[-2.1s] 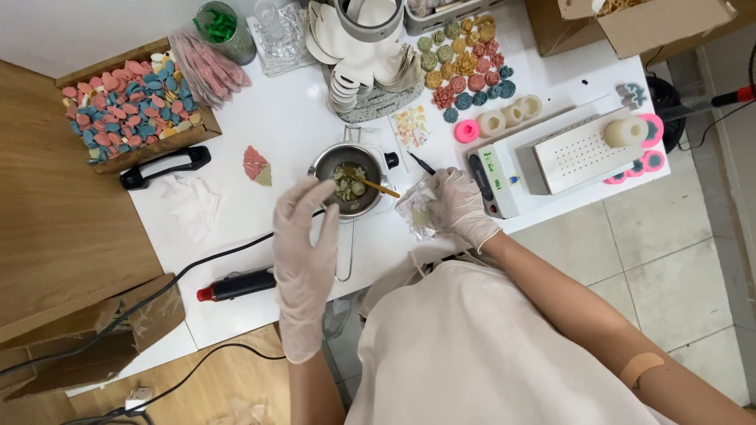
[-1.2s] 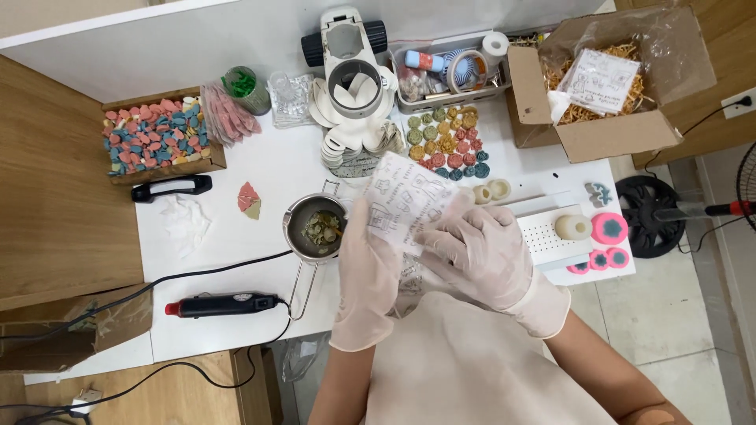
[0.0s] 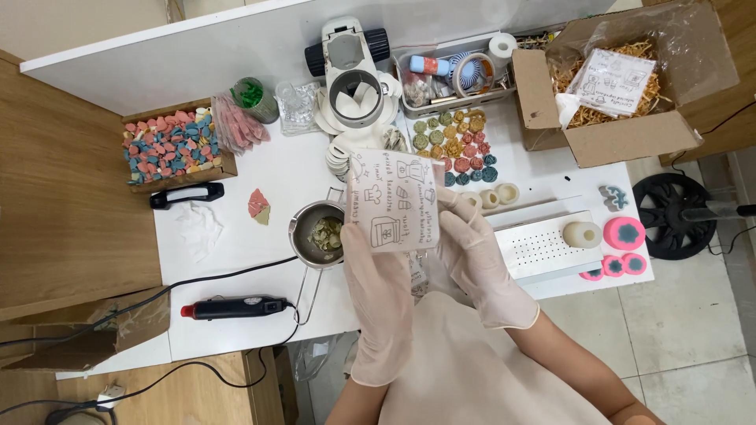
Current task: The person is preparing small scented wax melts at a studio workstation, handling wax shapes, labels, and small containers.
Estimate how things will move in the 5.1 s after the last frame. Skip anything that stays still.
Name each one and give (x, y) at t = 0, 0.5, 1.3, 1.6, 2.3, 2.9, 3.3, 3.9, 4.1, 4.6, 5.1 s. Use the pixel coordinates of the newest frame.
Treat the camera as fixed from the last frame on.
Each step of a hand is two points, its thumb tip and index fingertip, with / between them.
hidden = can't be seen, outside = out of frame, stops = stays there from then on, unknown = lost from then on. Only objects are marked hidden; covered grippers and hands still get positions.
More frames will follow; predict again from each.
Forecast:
printed translucent sachet: (396, 201) (331, 203) (400, 212) (380, 209) (384, 209) (607, 100) (611, 77) stops
green wax wedge: hidden (459, 215) hidden hidden (476, 226) hidden hidden (484, 199) (430, 221) (339, 246) (255, 187)
left hand: (346, 230)/(364, 187) (279, 236)/(298, 200) (393, 231)/(351, 183) (403, 235)/(384, 205) (423, 233)/(419, 212) (429, 241)/(427, 214) (455, 231)/(449, 209) (471, 238)/(456, 201) (423, 239)/(409, 205) (320, 249)/(339, 234) (239, 184)/(247, 174)
right hand: (441, 217)/(427, 192) (463, 206)/(453, 182) (437, 205)/(456, 213) (459, 203)/(443, 199) (440, 230)/(435, 214) (672, 103)/(681, 100) (607, 102)/(605, 97) (522, 153)/(465, 160) (447, 193)/(409, 184) (329, 262)/(327, 230) (344, 247)/(342, 231)

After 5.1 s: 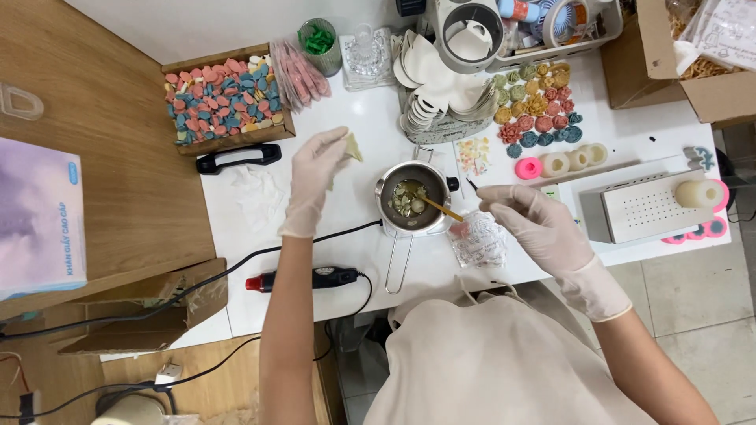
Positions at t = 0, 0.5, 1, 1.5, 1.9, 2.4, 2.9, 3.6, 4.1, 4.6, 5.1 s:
printed translucent sachet: (478, 240) (478, 240) (478, 240) (478, 240) (478, 240) (464, 239) (501, 231) (528, 189) (562, 218) (554, 200) (550, 197)
green wax wedge: (353, 148) (334, 152) (332, 156) (332, 157) (331, 153) (325, 150) (332, 159) stops
pink wax wedge: (459, 230) (459, 230) (459, 230) (459, 230) (459, 230) (453, 225) (500, 215) hidden hidden hidden (630, 167)
left hand: (341, 143)/(345, 132) (331, 148)/(329, 141) (329, 149)/(329, 143) (342, 174)/(332, 141) (336, 168)/(331, 140) (337, 162)/(321, 127) (508, 262)/(484, 181) (549, 234)/(538, 196) (573, 198)/(581, 174) (598, 197)/(587, 171) (596, 187)/(571, 157)
right hand: (496, 211)/(484, 194) (509, 223)/(496, 212) (502, 219)/(487, 209) (503, 222)/(489, 211) (518, 226)/(508, 215) (481, 232)/(491, 221) (541, 221)/(532, 207) (595, 255)/(602, 211) (667, 228)/(640, 172) (644, 197)/(642, 189) (641, 203)/(615, 204)

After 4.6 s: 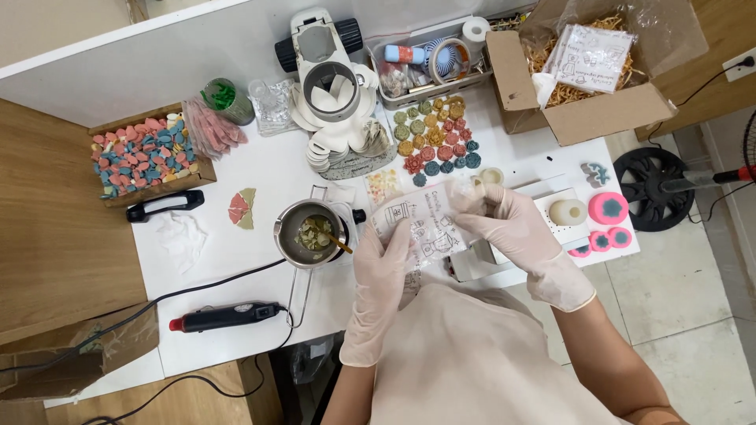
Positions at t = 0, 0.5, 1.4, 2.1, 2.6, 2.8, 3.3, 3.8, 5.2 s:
printed translucent sachet: (423, 224) (417, 222) (452, 218) (447, 212) (383, 196) (371, 210) (410, 210) (618, 52) (560, 66)
pink wax wedge: hidden (454, 194) (418, 218) (423, 225) (447, 197) (489, 194) (460, 203) (666, 60) (291, 226)
left hand: (408, 227)/(404, 203) (395, 219)/(384, 193) (412, 214)/(414, 198) (408, 209)/(408, 197) (349, 209)/(328, 176) (359, 218)/(351, 196) (414, 237)/(403, 205) (423, 231)/(410, 197) (293, 236)/(287, 216)
right hand: (460, 221)/(461, 214) (456, 227)/(442, 228) (509, 229)/(450, 222) (505, 250)/(425, 224) (499, 208)/(464, 204) (493, 194)/(491, 195) (439, 220)/(447, 194) (633, 58)/(663, 45) (335, 241)/(328, 218)

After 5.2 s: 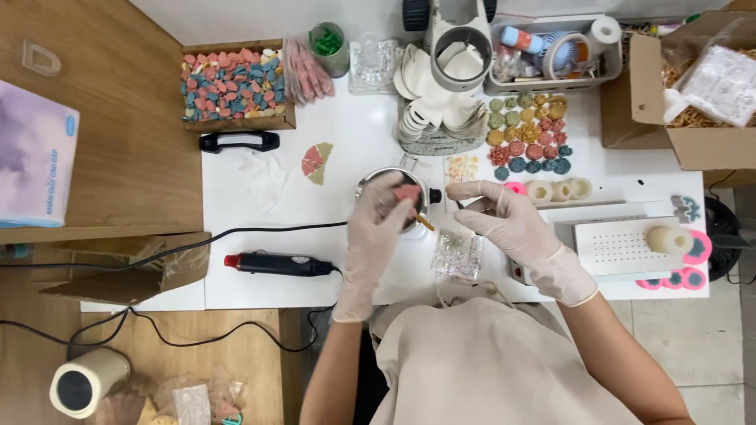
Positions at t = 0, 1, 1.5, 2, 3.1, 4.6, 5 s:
printed translucent sachet: (457, 255) (457, 255) (457, 255) (457, 255) (457, 255) (492, 228) (503, 229)
pink wax wedge: (406, 192) (344, 151) (331, 156) (333, 154) (341, 160) stops
left hand: (408, 203)/(403, 181) (342, 170)/(347, 144) (328, 170)/(336, 148) (326, 166)/(334, 139) (319, 171)/(306, 134) (519, 231)/(524, 225) (552, 242)/(554, 233)
right hand: (460, 218)/(452, 193) (492, 242)/(486, 231) (488, 239)/(482, 229) (489, 247)/(482, 237) (496, 259)/(501, 248) (581, 270)/(600, 239) (601, 230)/(606, 208)

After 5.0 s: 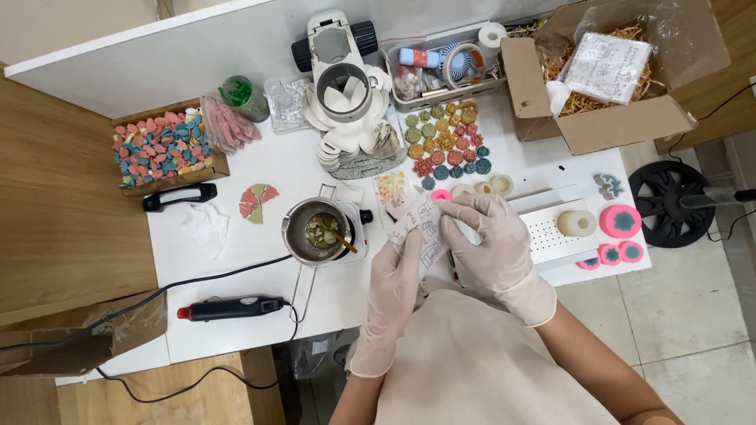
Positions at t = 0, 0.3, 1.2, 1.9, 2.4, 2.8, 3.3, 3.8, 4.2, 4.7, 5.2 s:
printed translucent sachet: (416, 230) (408, 229) (436, 217) (449, 213) (402, 201) (386, 208) (391, 206) (505, 153) (671, 19) (597, 63) (594, 65)
green wax wedge: hidden hidden hidden hidden (448, 235) (470, 217) (523, 186) (576, 155) (683, 55) (609, 81) (462, 181)
left hand: (415, 239)/(425, 229) (377, 229)/(391, 229) (421, 206)/(411, 183) (428, 205)/(424, 190) (375, 189)/(375, 179) (369, 198)/(380, 179) (414, 220)/(386, 202) (432, 236)/(412, 200) (454, 255)/(437, 218) (448, 258)/(431, 223) (427, 241)/(428, 217)
right hand: (444, 221)/(441, 201) (457, 207)/(458, 189) (465, 234)/(460, 224) (458, 240)/(444, 211) (455, 228)/(449, 205) (469, 185)/(449, 209) (441, 214)/(431, 224) (542, 154)/(539, 158) (697, 36)/(697, 33) (585, 84)/(603, 80) (470, 186)/(453, 152)

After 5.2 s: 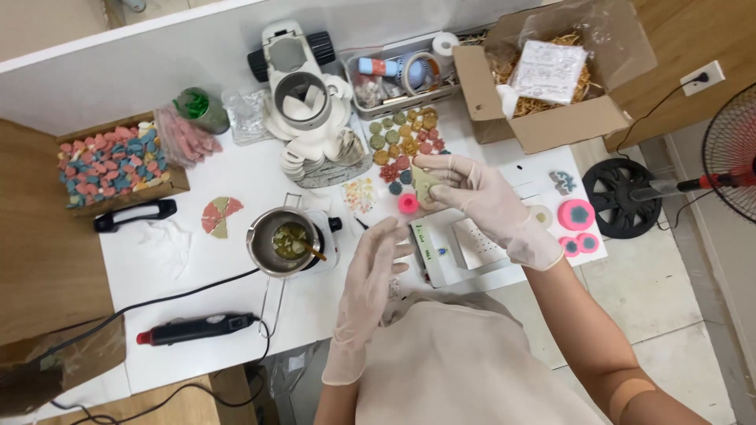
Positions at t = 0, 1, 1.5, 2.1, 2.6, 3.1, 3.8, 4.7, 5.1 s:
printed translucent sachet: (379, 281) (379, 281) (379, 281) (379, 281) (370, 279) hidden hidden (373, 228) (350, 231)
green wax wedge: (424, 187) (229, 222) (227, 213) (226, 214) (215, 215) stops
pink wax wedge: (373, 289) (373, 289) (373, 289) (373, 289) (370, 289) hidden hidden (354, 222) hidden
left hand: (393, 247)/(395, 223) (230, 220)/(224, 219) (240, 214)/(219, 220) (235, 213)/(228, 227) (193, 240)/(191, 248) (357, 288)/(353, 284) (342, 271)/(337, 265) (339, 229)/(344, 213) (320, 231)/(344, 217)
right hand: (432, 191)/(415, 159) (322, 265)/(315, 236) (337, 260)/(335, 233) (341, 261)/(340, 237) (358, 279)/(344, 253) (349, 274)/(351, 258) (346, 288)/(348, 278) (377, 217)/(369, 206) (342, 283)/(330, 266)

